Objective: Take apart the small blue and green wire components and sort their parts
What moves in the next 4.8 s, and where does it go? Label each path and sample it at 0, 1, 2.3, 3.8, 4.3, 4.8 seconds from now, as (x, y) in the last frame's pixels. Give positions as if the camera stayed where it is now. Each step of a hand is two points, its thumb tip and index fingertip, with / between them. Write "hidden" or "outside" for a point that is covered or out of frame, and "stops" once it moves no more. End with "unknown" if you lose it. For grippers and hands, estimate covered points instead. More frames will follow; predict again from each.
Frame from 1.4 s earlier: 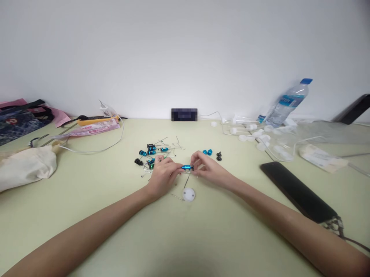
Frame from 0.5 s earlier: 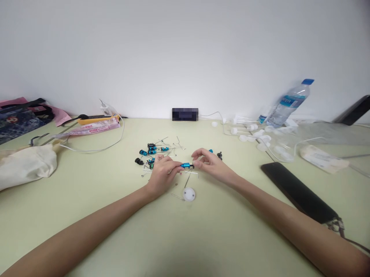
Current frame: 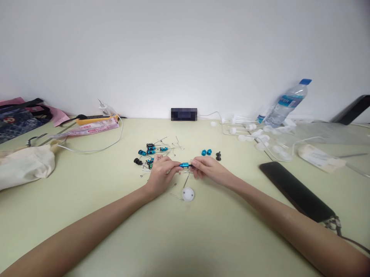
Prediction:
blue metal component shell: (185, 165) (184, 164) (181, 161) (176, 155) (189, 168) (186, 170)
small black cap: (191, 165) (192, 165) (221, 160) hidden (224, 161) (224, 161)
left hand: (181, 166)/(181, 168) (181, 165)/(182, 167) (179, 163)/(180, 166) (173, 158)/(176, 159) (180, 167)/(180, 156) (184, 172)/(188, 167)
right hand: (192, 160)/(192, 170) (193, 160)/(192, 160) (228, 159)/(227, 164) (186, 149)/(180, 145) (193, 166)/(195, 178) (187, 173)/(183, 174)

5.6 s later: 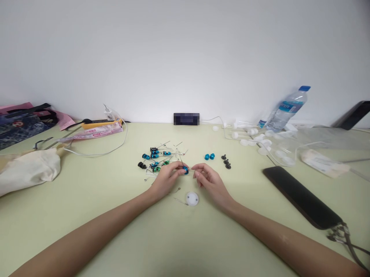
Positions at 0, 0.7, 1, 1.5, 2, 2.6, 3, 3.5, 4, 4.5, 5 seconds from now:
blue metal component shell: (185, 169) (175, 159) (172, 157) (174, 158) (182, 167) (179, 162) (181, 164) (183, 167) (183, 167) (182, 174) (176, 164)
thin metal pin: hidden hidden hidden (183, 166) (190, 168) (194, 165) (189, 164) (188, 166) (188, 167) (187, 171) (186, 167)
left hand: (185, 170)/(190, 170) (177, 162)/(176, 159) (175, 159)/(175, 158) (176, 159)/(177, 156) (185, 169)/(186, 164) (180, 162)/(182, 159) (183, 167)/(184, 163) (184, 169)/(187, 165) (183, 168)/(186, 168) (185, 169)/(185, 177) (179, 165)/(180, 169)
right hand: (197, 172)/(193, 170) (180, 206)/(183, 203) (191, 165)/(188, 164) (198, 166)/(192, 167) (195, 165)/(198, 171) (196, 156)/(197, 159) (193, 162)/(187, 160) (189, 168)/(189, 164) (189, 170)/(189, 166) (188, 173)/(186, 172) (193, 161)/(189, 176)

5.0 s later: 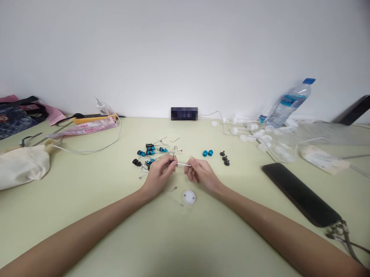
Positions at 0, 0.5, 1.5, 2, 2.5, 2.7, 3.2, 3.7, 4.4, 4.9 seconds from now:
right hand: (191, 158)/(186, 173) (186, 164)/(183, 169) (184, 163)/(185, 169) (186, 160)/(186, 169) (188, 158)/(181, 167) (189, 161)/(182, 164) (187, 161)/(184, 164) (187, 162)/(185, 168) (188, 162)/(186, 166) (187, 163)/(182, 164)

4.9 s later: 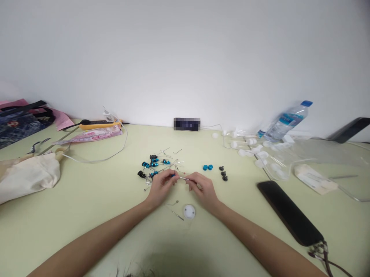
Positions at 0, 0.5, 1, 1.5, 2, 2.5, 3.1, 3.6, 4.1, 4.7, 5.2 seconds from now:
blue metal component shell: (173, 176) (173, 178) (172, 175) (170, 175) hidden hidden (174, 183) (180, 185) (183, 191) stops
thin metal pin: (183, 178) (184, 178) (182, 177) (182, 177) (181, 180) (180, 180) (188, 177) (189, 169) (186, 171) (188, 170) hidden
blue wire component: (166, 162) (166, 162) (166, 162) (166, 162) (166, 162) (166, 162) (166, 162) (166, 162) (168, 162) (166, 154) (188, 172)
left hand: (178, 176)/(179, 178) (179, 177)/(180, 179) (178, 176)/(178, 178) (177, 175)/(178, 178) (191, 201)/(195, 204) (189, 197)/(191, 205) (181, 182)/(185, 177) (184, 187)/(185, 184) (169, 164)/(172, 164) (172, 157)/(173, 158) (191, 173)/(192, 171)
right hand: (189, 181)/(184, 181) (189, 179)/(187, 185) (186, 181)/(185, 185) (187, 178)/(185, 181) (186, 180)/(185, 183) (186, 180)/(185, 181) (195, 174)/(190, 175) (196, 172)/(190, 170) (195, 173)/(190, 173) (196, 170)/(191, 171) (191, 178)/(189, 183)

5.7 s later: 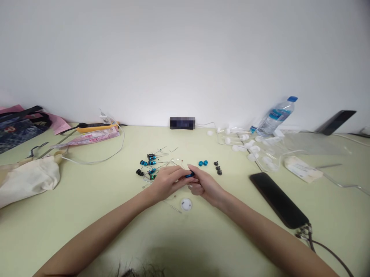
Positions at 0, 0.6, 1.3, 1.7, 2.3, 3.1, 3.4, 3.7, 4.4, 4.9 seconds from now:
blue wire component: (189, 175) (189, 167) (186, 164) (186, 164) (185, 164) (186, 165) (185, 163) (175, 157) (174, 161) (172, 159)
small black cap: (193, 174) (192, 167) (191, 165) (190, 165) (189, 165) (190, 166) (192, 165) (195, 162) (202, 173) (204, 171)
left hand: (190, 180)/(192, 176) (185, 164)/(184, 166) (183, 162)/(182, 164) (183, 160)/(182, 163) (184, 161)/(183, 163) (185, 161)/(183, 163) (184, 160)/(183, 162) (175, 150)/(175, 158) (177, 156)/(182, 158) (176, 160)/(179, 157)
right hand: (189, 164)/(197, 179) (195, 159)/(192, 175) (194, 159)/(192, 160) (191, 164)/(190, 162) (191, 163)/(190, 172) (191, 162)/(189, 173) (194, 156)/(187, 170) (191, 163)/(196, 163) (205, 173)/(202, 174) (181, 186)/(179, 186)

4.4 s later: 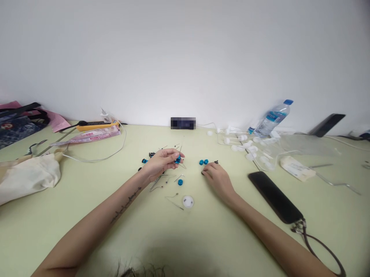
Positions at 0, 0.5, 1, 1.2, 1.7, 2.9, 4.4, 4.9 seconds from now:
blue metal component shell: (180, 182) (180, 182) (212, 166) (208, 165) stops
blue wire component: (178, 159) (177, 158) (177, 158) (176, 156) (173, 153) (171, 152) stops
small black cap: (203, 172) (204, 170) (204, 170) (204, 170) (208, 178) hidden (221, 174) (221, 174)
left hand: (181, 154)/(185, 157) (180, 158)/(183, 155) (179, 158)/(183, 155) (179, 158)/(182, 154) (175, 153)/(178, 150) (173, 151)/(177, 148) stops
right hand: (206, 172)/(203, 173) (183, 184)/(181, 185) (216, 166)/(214, 167) (214, 166)/(211, 166) (217, 176)/(212, 178) (214, 172)/(212, 171) (188, 189)/(188, 189) (193, 193)/(188, 188)

